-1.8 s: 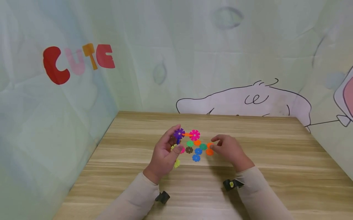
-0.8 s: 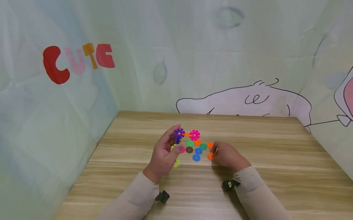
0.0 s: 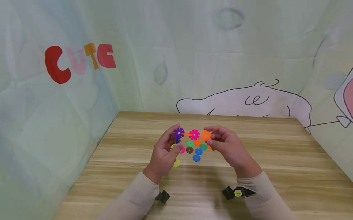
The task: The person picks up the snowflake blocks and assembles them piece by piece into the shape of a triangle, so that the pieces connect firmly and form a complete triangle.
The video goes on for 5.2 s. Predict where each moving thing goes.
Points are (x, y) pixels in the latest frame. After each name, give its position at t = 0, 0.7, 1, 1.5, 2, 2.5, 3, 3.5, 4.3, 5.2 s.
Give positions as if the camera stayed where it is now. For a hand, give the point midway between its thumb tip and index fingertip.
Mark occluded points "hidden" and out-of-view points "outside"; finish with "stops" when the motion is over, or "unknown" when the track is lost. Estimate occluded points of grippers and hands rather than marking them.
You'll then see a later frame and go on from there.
orange snowflake block: (210, 147) (210, 147) (210, 147) (210, 147) (211, 146) (212, 152) (214, 157) (211, 135) (208, 138) (207, 136)
right hand: (199, 135) (196, 139) (196, 139) (198, 135) (203, 146) (205, 153) (208, 157) (203, 134) (201, 135) (200, 134)

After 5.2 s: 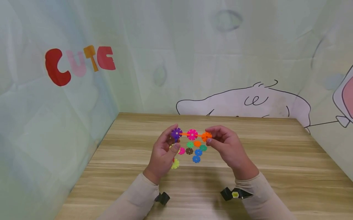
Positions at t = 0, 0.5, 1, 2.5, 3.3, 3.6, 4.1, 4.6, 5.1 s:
orange snowflake block: (206, 137) (206, 137) (206, 136) (204, 133) (203, 133) (202, 132) (202, 132) stops
blue snowflake block: (196, 159) (196, 159) (196, 159) (200, 165) (204, 167) (203, 150) (212, 133) (213, 135) (214, 136)
right hand: (199, 134) (199, 134) (200, 132) (192, 166) (198, 167) (195, 149) (203, 134) (204, 135) (205, 137)

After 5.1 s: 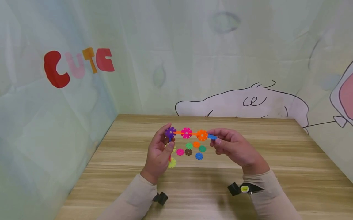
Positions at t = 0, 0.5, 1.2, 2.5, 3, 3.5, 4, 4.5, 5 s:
multicolored snowflake block assembly: (178, 134) (179, 134) (181, 137) (183, 137) stops
orange snowflake block: (194, 134) (195, 135) (197, 138) (199, 137) (200, 138) (200, 139) stops
orange snowflake block: (202, 135) (203, 136) (204, 139) (207, 137) (209, 138) (209, 140) stops
blue snowflake block: (212, 137) (213, 138) (214, 141) (217, 138) (219, 139) (219, 140) stops
right hand: (204, 138) (204, 139) (205, 141) (196, 137) (197, 139) (197, 140) stops

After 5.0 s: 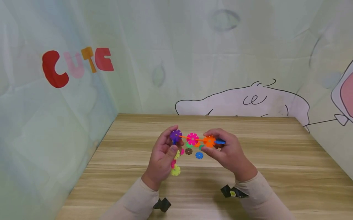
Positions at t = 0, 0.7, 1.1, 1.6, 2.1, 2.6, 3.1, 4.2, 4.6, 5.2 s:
multicolored snowflake block assembly: (184, 138) (185, 139) (187, 141) (187, 141) (186, 139) (184, 136) (183, 138) (182, 148) (179, 152) (176, 150)
orange snowflake block: (201, 141) (202, 142) (204, 142) (204, 142) (203, 140) (201, 136) (200, 137) (196, 143) (193, 146) (190, 147)
orange snowflake block: (210, 141) (210, 142) (212, 143) (213, 143) (211, 141) (209, 136) (208, 138) (204, 142) (201, 143) (198, 145)
blue snowflake block: (220, 142) (221, 143) (223, 144) (223, 144) (221, 143) (219, 137) (216, 137) (212, 141) (209, 144) (207, 146)
left hand: (172, 135) (173, 136) (175, 138) (175, 138) (175, 137) (172, 134) (172, 135) (171, 138) (165, 136) (164, 134)
right hand: (196, 142) (196, 142) (199, 143) (199, 143) (197, 141) (199, 136) (198, 138) (193, 140) (188, 142) (188, 141)

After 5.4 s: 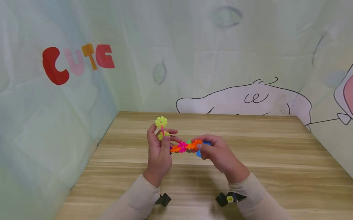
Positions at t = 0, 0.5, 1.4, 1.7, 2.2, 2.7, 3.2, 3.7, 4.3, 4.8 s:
multicolored snowflake block assembly: (175, 149) (174, 149) (175, 151) (177, 154) (177, 156) (178, 157) (179, 159) (179, 160) stops
orange snowflake block: (190, 147) (189, 149) (190, 153) (192, 158) (192, 159) (193, 161) (193, 164) (194, 166) (193, 169) (193, 170)
orange snowflake block: (197, 144) (196, 148) (197, 154) (199, 159) (199, 161) (200, 164) (200, 167) (200, 168) (200, 172) (200, 173)
blue snowflake block: (206, 145) (204, 148) (205, 156) (206, 162) (207, 164) (207, 167) (207, 170) (207, 172) (206, 176) (206, 178)
blue snowflake block: (199, 154) hidden hidden hidden hidden (204, 144) (198, 137) (192, 133) (192, 135) (193, 136)
left hand: (160, 129) (161, 128) (166, 128) (167, 130) (168, 132) (170, 131) (171, 130) (173, 133) (176, 136) (176, 136)
right hand: (188, 142) (188, 147) (195, 155) (198, 160) (200, 160) (194, 144) (191, 136) (185, 134) stops

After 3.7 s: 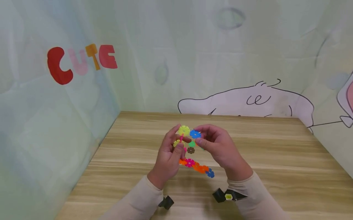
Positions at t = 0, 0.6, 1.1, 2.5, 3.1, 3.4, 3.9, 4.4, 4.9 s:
orange snowflake block: (204, 169) (203, 173) (203, 175) (201, 166) (201, 165) (201, 166) (203, 168) (201, 173) (198, 174)
blue snowflake block: (210, 174) (209, 177) (209, 179) (208, 169) (207, 168) (208, 169) (209, 172) (207, 177) (203, 179)
blue snowflake block: (195, 134) (196, 136) (196, 137) (187, 131) (186, 130) (187, 131) (189, 132) stops
dark green snowflake block: hidden hidden hidden (206, 151) (204, 145) (200, 134) (199, 133) (197, 134) (196, 136)
left hand: (177, 134) (179, 136) (179, 136) (171, 131) (170, 130) (171, 130) (174, 133) stops
right hand: (188, 135) (188, 137) (188, 137) (200, 153) (197, 146) (194, 132) (193, 133) (192, 133) (190, 135)

